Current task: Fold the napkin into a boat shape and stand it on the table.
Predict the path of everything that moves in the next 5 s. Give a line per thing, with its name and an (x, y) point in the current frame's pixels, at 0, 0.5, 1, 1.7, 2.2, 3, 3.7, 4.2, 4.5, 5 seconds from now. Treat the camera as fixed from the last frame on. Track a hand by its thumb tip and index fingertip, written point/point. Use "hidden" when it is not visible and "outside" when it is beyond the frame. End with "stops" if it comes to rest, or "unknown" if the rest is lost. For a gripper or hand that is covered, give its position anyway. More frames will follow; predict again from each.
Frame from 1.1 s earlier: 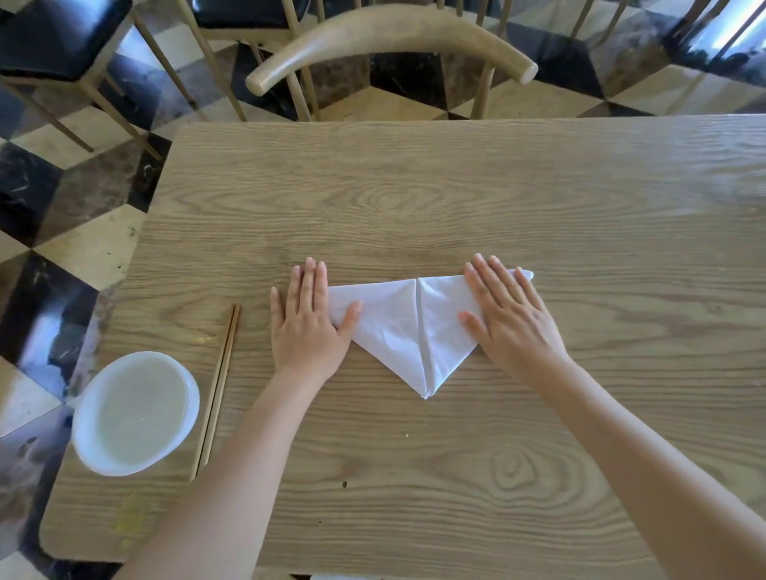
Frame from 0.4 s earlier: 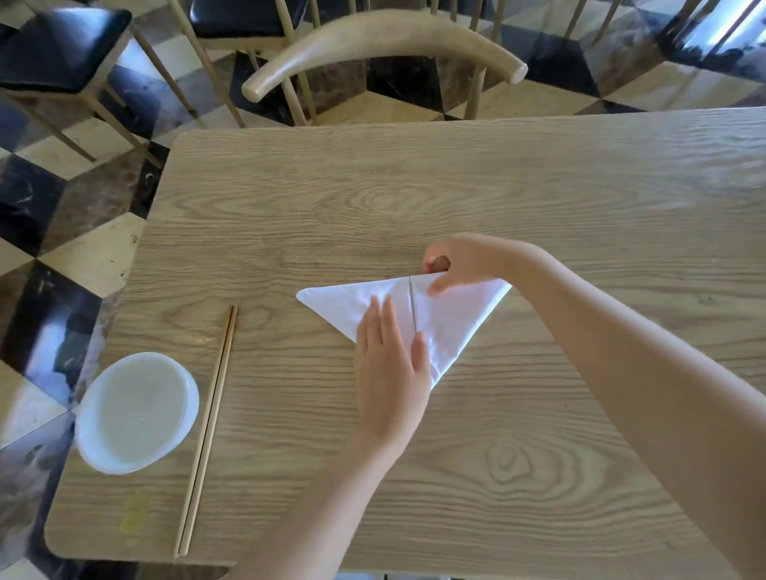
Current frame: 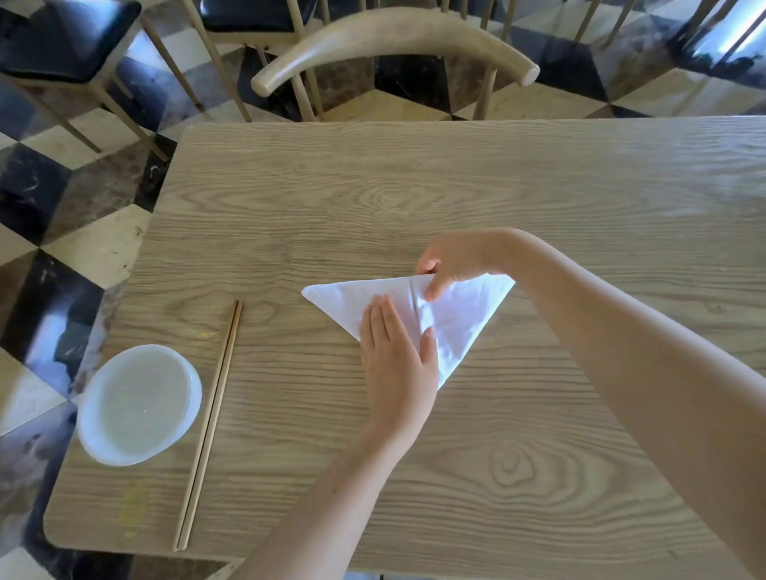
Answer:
white cloth napkin: (429, 313) (429, 302) (418, 334) (407, 335) (410, 336) (410, 339) (414, 354) (428, 339) (395, 306) (362, 327)
left hand: (430, 327)/(380, 295) (418, 307)/(393, 264) (402, 328)/(407, 313) (342, 383)/(347, 331) (383, 342)/(359, 299) (382, 337)/(351, 305) (421, 388)/(424, 371) (393, 354)/(377, 377) (452, 324)/(444, 318) (348, 363)/(367, 314)
right hand: (427, 298)/(433, 295) (411, 286)/(393, 276) (462, 315)/(449, 306) (485, 341)/(470, 329) (452, 322)/(456, 277) (463, 345)/(455, 309) (438, 364)/(438, 369) (479, 358)/(512, 375) (441, 353)/(431, 342) (390, 313)/(362, 254)

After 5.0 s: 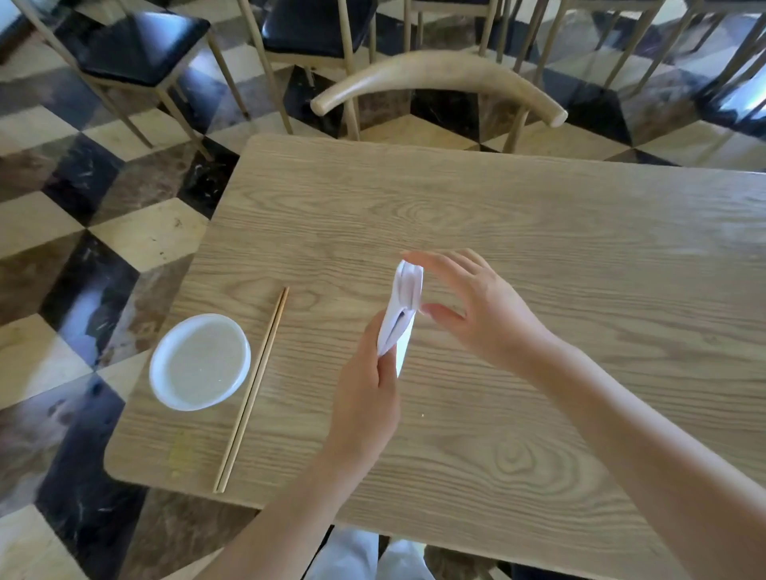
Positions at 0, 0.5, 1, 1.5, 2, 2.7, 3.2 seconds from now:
white cloth napkin: (402, 311) (366, 316) (325, 350) (316, 381) (318, 379) (311, 378) (304, 390)
left hand: (386, 340)/(409, 300) (356, 371)/(308, 332) (320, 377)/(336, 366) (306, 454)/(301, 440) (307, 455)/(302, 430) (302, 460)/(288, 461) (294, 474)/(284, 459)
right hand: (425, 304)/(407, 253) (400, 308)/(412, 304) (351, 356)/(328, 327) (332, 360)/(316, 356) (361, 305)/(354, 313) (295, 306)/(300, 306) (376, 388)/(365, 397)

